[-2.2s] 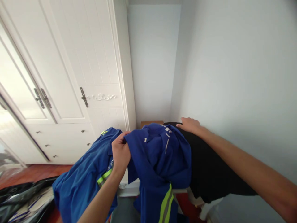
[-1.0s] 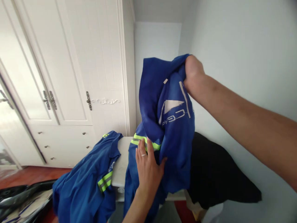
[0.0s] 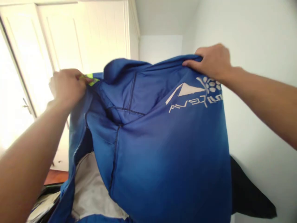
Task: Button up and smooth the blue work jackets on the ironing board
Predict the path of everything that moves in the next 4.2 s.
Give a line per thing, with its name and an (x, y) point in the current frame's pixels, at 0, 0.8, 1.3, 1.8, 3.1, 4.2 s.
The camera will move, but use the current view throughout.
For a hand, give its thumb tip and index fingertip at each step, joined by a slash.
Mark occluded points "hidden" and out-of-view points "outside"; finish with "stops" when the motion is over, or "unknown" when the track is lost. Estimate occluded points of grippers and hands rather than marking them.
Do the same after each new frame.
blue work jacket with reflective stripes: (155, 146) (168, 173) (161, 173) (156, 149) (155, 171) (158, 168)
right hand: (187, 65)/(196, 67) (175, 136)/(172, 134) (189, 152)/(189, 151) (203, 91)/(209, 98) (201, 149)/(202, 149) (186, 188)/(183, 173)

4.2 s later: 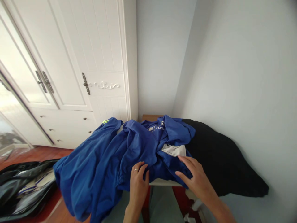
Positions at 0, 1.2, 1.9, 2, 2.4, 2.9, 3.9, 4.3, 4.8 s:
blue work jacket with reflective stripes: (153, 152) (154, 154) (161, 158) (162, 158) (158, 154) (155, 152) (154, 154) (155, 152) (152, 155)
left hand: (146, 170)/(148, 165) (150, 181)/(146, 177) (158, 178)/(159, 176) (157, 174)/(158, 168) (160, 157)/(160, 153) (140, 155)/(139, 154) (138, 156)/(139, 151) (138, 155)/(139, 152) (139, 155)/(139, 154)
right hand: (178, 170)/(177, 157) (185, 187)/(186, 179) (213, 183)/(214, 180) (213, 183)/(214, 180) (197, 187)/(197, 174) (173, 193)/(173, 175) (186, 126)/(186, 125) (173, 102)/(176, 94) (174, 137)/(169, 132)

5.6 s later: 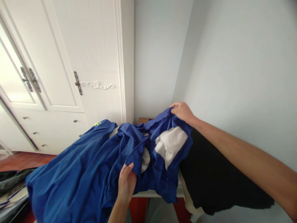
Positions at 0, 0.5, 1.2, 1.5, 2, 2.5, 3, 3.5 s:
blue work jacket with reflective stripes: (148, 158) (143, 161) (147, 161) (143, 161) (140, 160) (141, 159) (141, 161) (139, 162)
left hand: (132, 162)/(132, 155) (132, 163)/(132, 159) (136, 163)/(135, 161) (142, 167)/(142, 166) (155, 178)/(154, 168) (149, 173)/(145, 172) (147, 188)/(146, 193) (149, 185)/(145, 197)
right hand: (172, 112)/(170, 110) (166, 140)/(159, 128) (184, 101)/(188, 101) (142, 160)/(139, 153) (164, 170)/(163, 159) (149, 194)/(157, 171) (168, 185)/(162, 187) (165, 190)/(166, 183)

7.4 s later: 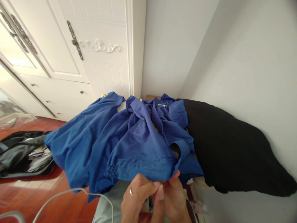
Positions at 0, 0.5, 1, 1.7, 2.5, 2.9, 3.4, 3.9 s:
blue work jacket with reflective stripes: (151, 139) (152, 141) (152, 142) (152, 144) (153, 148) (148, 141) (151, 134) (153, 129)
left hand: (159, 189)/(162, 188) (155, 175)/(157, 170) (153, 161)/(151, 152) (146, 166)/(146, 149) (142, 118)/(138, 113) (127, 106)/(128, 108) (139, 110)/(138, 106) (152, 101)/(145, 107)

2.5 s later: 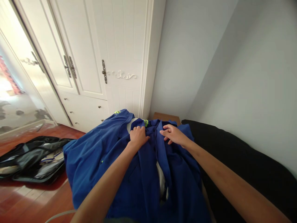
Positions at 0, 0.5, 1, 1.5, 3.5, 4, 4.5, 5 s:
blue work jacket with reflective stripes: (158, 170) (153, 162) (156, 155) (159, 150) (162, 161) (162, 155) (162, 154) (163, 148)
left hand: (149, 137)/(146, 131) (137, 125)/(138, 126) (147, 129)/(146, 125) (159, 122)/(153, 126) (155, 124)/(155, 128) (155, 124)/(155, 128) (159, 124)/(158, 126) (160, 120)/(159, 123)
right hand: (159, 131)/(162, 129) (159, 125)/(160, 122) (169, 124)/(170, 123) (171, 126)/(172, 126) unknown

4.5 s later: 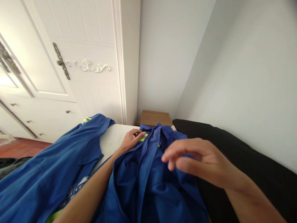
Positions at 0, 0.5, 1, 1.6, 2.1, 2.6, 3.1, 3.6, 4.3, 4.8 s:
left hand: (144, 132)/(144, 135) (144, 128)/(144, 132) (148, 133)/(144, 137) (150, 135)/(151, 131) (148, 134)/(151, 129) (149, 136)/(153, 132) (150, 136)/(152, 130) (152, 139)/(155, 132) (153, 142)/(158, 135) (147, 136)/(148, 129)
right hand: (168, 153)/(163, 143) (155, 136)/(156, 128) (159, 137)/(158, 139) (158, 133)/(157, 131) (155, 137)/(153, 134) (156, 135)/(157, 132) (155, 136)/(154, 133) (155, 136)/(156, 135) (159, 138)/(155, 137) (156, 139)/(160, 130)

